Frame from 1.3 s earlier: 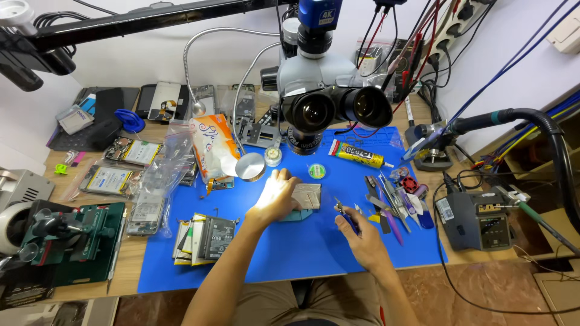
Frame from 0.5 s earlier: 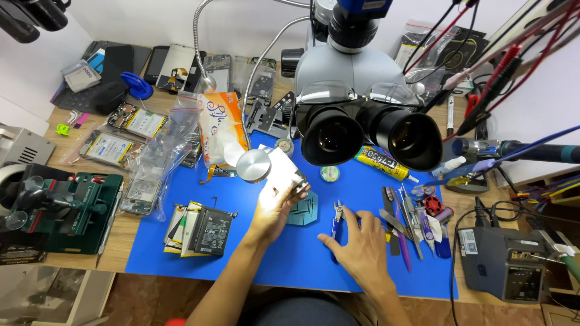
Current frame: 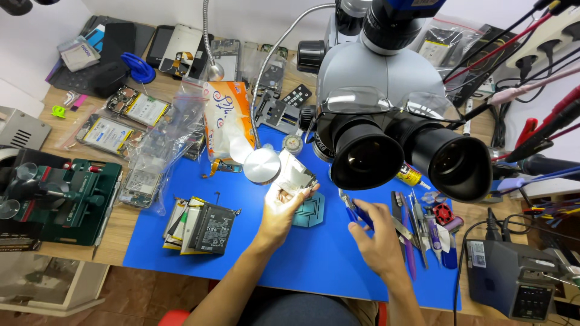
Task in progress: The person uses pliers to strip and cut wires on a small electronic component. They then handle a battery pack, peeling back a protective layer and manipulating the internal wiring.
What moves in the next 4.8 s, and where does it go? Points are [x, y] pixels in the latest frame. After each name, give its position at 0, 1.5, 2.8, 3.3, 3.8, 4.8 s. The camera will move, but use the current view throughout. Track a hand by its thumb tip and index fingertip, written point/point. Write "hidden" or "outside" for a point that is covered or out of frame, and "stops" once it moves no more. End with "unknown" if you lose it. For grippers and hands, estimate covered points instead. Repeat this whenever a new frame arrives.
blue-handled cutting pliers: [353, 209] [330, 204] [326, 202] [326, 201] [339, 202] [344, 200]
silver phone battery: [294, 176] [295, 175] [297, 176] [297, 177] [292, 175] [303, 196]
left hand: [308, 189]/[303, 174] [300, 187]/[304, 175] [303, 186]/[308, 188] [303, 185]/[309, 181] [297, 186]/[304, 186] [311, 197]/[313, 192]
right hand: [352, 222]/[354, 201] [337, 208]/[330, 183] [331, 207]/[327, 183] [329, 207]/[326, 185] [337, 210]/[340, 183] [334, 201]/[343, 192]

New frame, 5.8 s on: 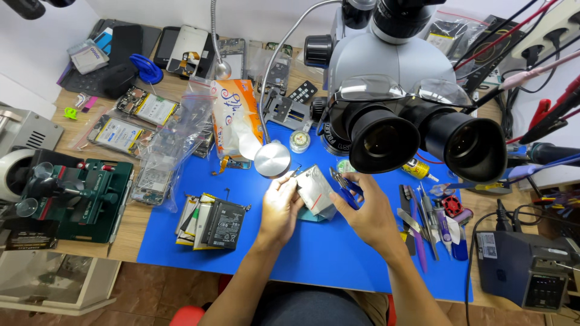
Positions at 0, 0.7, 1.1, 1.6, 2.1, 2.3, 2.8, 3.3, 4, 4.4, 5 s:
blue-handled cutting pliers: [347, 188] [352, 183] [327, 215] [328, 196] [325, 194] [321, 196] [317, 199] [316, 196] [318, 196] [326, 196] [319, 193]
silver phone battery: [314, 190] [312, 183] [314, 181] [316, 180] [319, 179] [319, 179] [314, 179] [318, 177] [316, 176] stops
small battery circuit board with flex cable: [295, 178] [295, 189] [297, 190] [301, 191] [307, 191] [307, 192] [302, 190] [301, 188] [300, 187] [304, 188] [299, 184]
left hand: [295, 181]/[294, 174] [292, 185]/[296, 184] [297, 186]/[301, 183] [300, 189]/[304, 189] [306, 192]/[309, 189] [305, 192]/[307, 188] [301, 191]/[302, 188] [301, 188]/[300, 182] [301, 191]/[303, 183] [300, 190]/[305, 183] [298, 189]/[295, 182]
right hand: [331, 194]/[342, 177] [334, 185]/[345, 171] [317, 224]/[317, 205] [340, 208]/[322, 187] [340, 196]/[320, 186] [341, 199]/[319, 187] [337, 196]/[327, 198] [330, 196]/[320, 187] [326, 204]/[327, 200] [333, 202]/[322, 191] [327, 200]/[318, 181]

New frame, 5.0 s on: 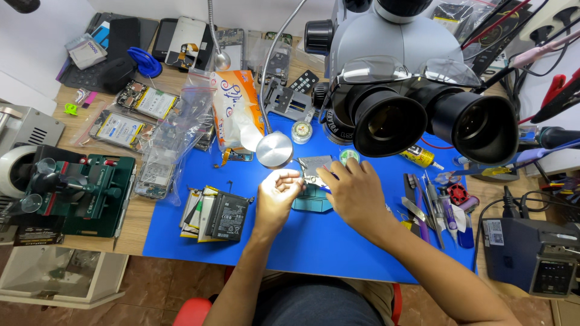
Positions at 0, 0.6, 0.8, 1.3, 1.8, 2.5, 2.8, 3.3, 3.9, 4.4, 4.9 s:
blue-handled cutting pliers: [323, 184] [335, 179] [338, 180] [343, 185] [339, 197] [342, 186] [346, 186] [342, 187] [333, 189] [329, 188] [327, 185]
silver phone battery: [316, 168] [318, 175] [319, 176] [326, 173] [329, 181] [327, 176] [330, 173] [328, 175] [327, 181] stops
left hand: [302, 181]/[299, 174] [300, 181]/[302, 173] [300, 181]/[301, 173] [303, 178]/[303, 178] [304, 185]/[306, 185] [303, 180]/[304, 180] [305, 179]/[306, 176] [307, 183]/[307, 171] [304, 183]/[308, 171] stops
right hand: [332, 191]/[322, 172] [318, 194]/[328, 170] [319, 195]/[326, 168] [331, 188]/[333, 175] [342, 183]/[338, 185] [327, 195]/[331, 175] [329, 191]/[333, 173] [327, 194]/[334, 176] [332, 193]/[330, 175] stops

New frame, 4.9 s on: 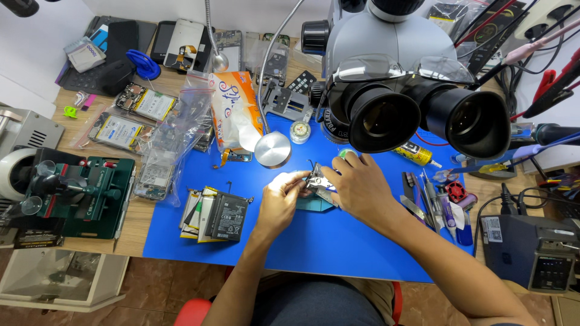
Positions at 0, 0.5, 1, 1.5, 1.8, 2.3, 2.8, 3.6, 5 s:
blue-handled cutting pliers: [325, 184] [325, 183] [324, 183] [324, 183] [324, 185] [326, 185] [322, 184] [320, 184] [367, 187]
silver phone battery: [327, 184] [327, 184] [326, 184] [325, 184] [323, 182] [321, 180] [320, 180] [316, 179] [347, 177]
small battery circuit board with flex cable: [309, 177] [309, 177] [308, 178] [308, 178] [307, 177] [304, 176] [305, 176] [305, 174] [296, 173]
left hand: [304, 182]/[310, 171] [302, 181]/[309, 170] [301, 181]/[310, 170] [299, 180]/[309, 170] [298, 181]/[307, 170] [295, 178]/[304, 169] [298, 181]/[306, 172] [296, 179]/[307, 170] [297, 176]/[299, 170]
right hand: [334, 192]/[327, 171] [333, 190]/[328, 173] [331, 192]/[326, 176] [331, 192]/[324, 175] [329, 193]/[326, 180] [330, 191]/[323, 171] [328, 190]/[322, 176] [324, 189]/[325, 181] [348, 189]/[365, 176]

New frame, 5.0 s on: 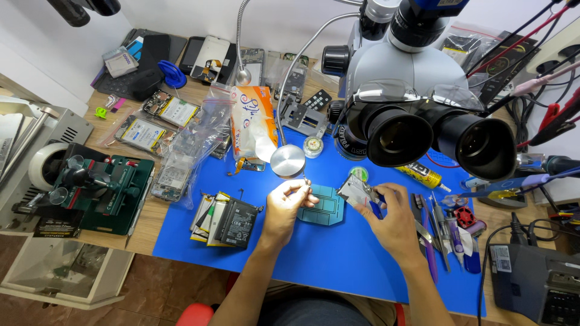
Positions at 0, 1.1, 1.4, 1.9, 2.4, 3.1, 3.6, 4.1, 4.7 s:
blue-handled cutting pliers: [376, 204] [346, 203] stops
small battery circuit board with flex cable: [307, 185] [322, 188] stops
left hand: [307, 187]/[310, 182] [322, 192]/[323, 188] [324, 191]/[324, 186] [323, 191]/[325, 188] [324, 192]/[325, 190] [322, 189]/[324, 191] [322, 191]/[323, 187] [324, 192]/[326, 188] [320, 188]/[321, 186]
right hand: [357, 204]/[374, 192] [331, 210]/[334, 195] [334, 208]/[334, 196] [331, 206]/[333, 197] [331, 206]/[334, 199] [335, 207]/[335, 189] [341, 206]/[339, 186] [336, 209]/[336, 193] [335, 206]/[335, 188]

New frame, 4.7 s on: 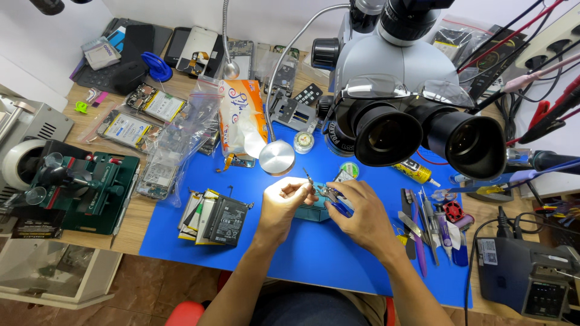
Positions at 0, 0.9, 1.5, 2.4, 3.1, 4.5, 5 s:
right hand: [326, 203]/[327, 185] [322, 212]/[319, 202] [318, 207]/[322, 198] [316, 208]/[321, 200] [320, 214]/[323, 203] [320, 209]/[322, 198] [331, 216]/[331, 204]

